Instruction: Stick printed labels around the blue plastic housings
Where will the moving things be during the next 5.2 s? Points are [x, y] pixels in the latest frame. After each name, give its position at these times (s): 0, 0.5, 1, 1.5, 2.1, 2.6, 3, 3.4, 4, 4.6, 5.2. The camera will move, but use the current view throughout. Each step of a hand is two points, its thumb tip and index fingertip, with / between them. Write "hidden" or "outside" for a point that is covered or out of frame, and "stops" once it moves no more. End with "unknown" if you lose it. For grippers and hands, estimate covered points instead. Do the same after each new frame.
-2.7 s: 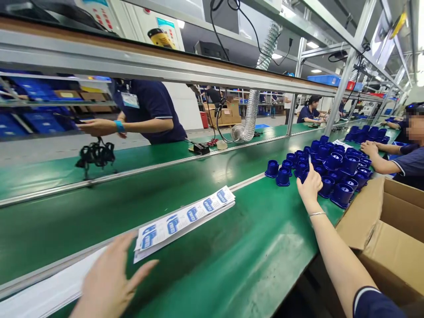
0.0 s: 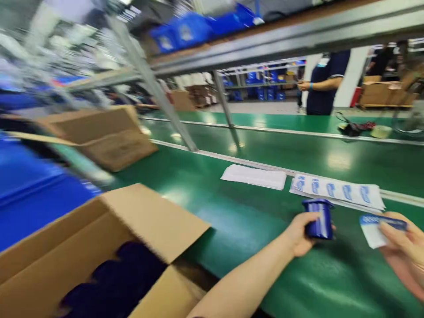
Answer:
blue plastic housing: [319, 219] [324, 221] [328, 223] [331, 229] [332, 229] [332, 229] [332, 229] [332, 229] [331, 229] [329, 232] [331, 227]
blue and white printed label: hidden [366, 239] [357, 241] [354, 239] [354, 240] [354, 241] [354, 240] [355, 241] [354, 241] [351, 242] [357, 237]
left hand: [322, 217]/[330, 218] [327, 216]/[328, 213] [332, 221]/[329, 215] [334, 224]/[325, 211] [334, 225]/[327, 213] [334, 224]/[328, 214] [335, 225]/[328, 213] [336, 224]/[328, 213] [335, 225]/[325, 212] [336, 223]/[324, 213] [333, 221]/[322, 207]

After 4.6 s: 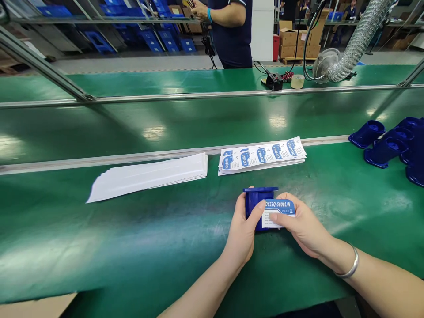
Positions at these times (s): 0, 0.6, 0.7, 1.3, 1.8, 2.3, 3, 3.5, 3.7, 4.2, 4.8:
blue plastic housing: [260, 208] [261, 204] [260, 204] [255, 205] [262, 210] [263, 219] [273, 224] [279, 239] [278, 234] [276, 229] [276, 226]
blue and white printed label: [278, 213] [282, 206] [281, 207] [273, 208] [278, 214] [272, 227] [278, 230] [280, 247] [277, 242] [274, 237] [274, 232]
left hand: [263, 198]/[255, 188] [257, 201]/[251, 183] [256, 199]/[252, 184] [262, 207]/[257, 195] [269, 215]/[262, 196] [261, 228]/[261, 203] [264, 224]/[275, 210] [274, 216]/[287, 223] [277, 215]/[288, 224] [291, 227]/[288, 212] [272, 204]/[283, 213]
right hand: [270, 215]/[277, 209] [279, 206]/[280, 200] [279, 205]/[279, 202] [282, 199]/[293, 206] [291, 199]/[305, 218] [284, 206]/[298, 225] [300, 184]/[286, 181] [291, 209]/[264, 207] [288, 207]/[267, 201] [280, 209]/[273, 185] [287, 201]/[277, 182]

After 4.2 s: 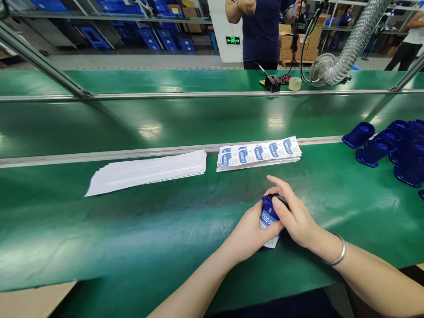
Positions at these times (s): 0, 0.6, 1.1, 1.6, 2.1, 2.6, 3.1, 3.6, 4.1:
blue plastic housing: [271, 220] [271, 217] [273, 215] [276, 209] [274, 211] [273, 207] [274, 206] [276, 208] [272, 204]
blue and white printed label: [269, 228] [269, 223] [272, 221] [274, 214] [272, 217] [270, 212] [271, 211] [274, 213] [270, 208]
left hand: [284, 219]/[283, 206] [267, 197]/[278, 206] [281, 212]/[281, 204] [271, 199]/[280, 202] [270, 200]/[277, 199] [284, 219]/[273, 193] [265, 195]/[271, 193] [265, 199]/[269, 194] [282, 218]/[272, 191]
right hand: [275, 202]/[269, 180] [281, 194]/[272, 177] [281, 193]/[277, 172] [284, 184]/[278, 168] [285, 187]/[277, 171] [284, 185]/[279, 169] [287, 183]/[280, 168] [289, 186]/[278, 172] [284, 182]/[275, 171]

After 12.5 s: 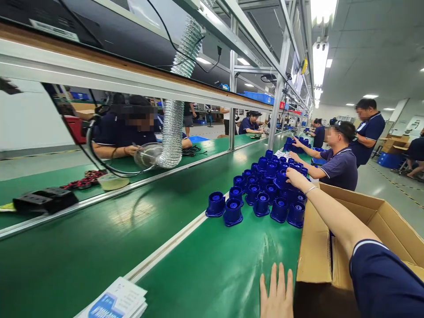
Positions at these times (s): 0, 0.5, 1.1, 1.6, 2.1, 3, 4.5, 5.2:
blue plastic housing: [281, 179] [273, 181] [214, 218] stops
blue plastic housing: [291, 189] [288, 188] [238, 227] stops
blue plastic housing: hidden hidden hidden hidden hidden [184, 284] [190, 240] [190, 240]
blue plastic housing: hidden hidden hidden hidden hidden [213, 292] [215, 244] [215, 244]
blue plastic housing: hidden hidden hidden hidden hidden hidden [279, 171] [232, 288]
left hand: [281, 293]/[289, 271] outside/[296, 274] [295, 294]/[295, 277] [294, 276]/[292, 272] [299, 280]/[296, 270] [298, 286]/[301, 269] [296, 280]/[295, 275] [299, 317]/[293, 271]
right hand: [283, 180]/[283, 175] [280, 181]/[280, 182] [218, 228]/[218, 217] [266, 167]/[269, 160] [264, 166]/[268, 162] [191, 296]/[199, 284] [277, 165]/[279, 164] [244, 293]/[246, 278]

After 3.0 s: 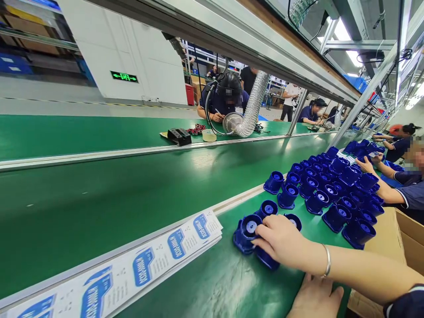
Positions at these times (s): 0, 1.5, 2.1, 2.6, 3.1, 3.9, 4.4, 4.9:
blue plastic housing: [248, 233] [254, 200] stops
blue plastic housing: [268, 254] [272, 214] stops
blue plastic housing: hidden [343, 172] [282, 260] [274, 258] stops
blue plastic housing: hidden hidden [303, 263] [292, 234] stops
blue plastic housing: hidden hidden hidden hidden [366, 177] [313, 256] stops
left hand: [339, 302]/[346, 288] [339, 295]/[338, 290] outside/[335, 283] [314, 266]/[316, 249] [320, 272]/[324, 256] outside/[346, 291] unknown
right hand: [253, 246]/[258, 240] [342, 165]/[345, 165] [296, 274]/[297, 261] [355, 172]/[361, 167] [360, 173]/[365, 175] [339, 180]/[336, 182] [334, 165]/[337, 163] [342, 155]/[341, 156]

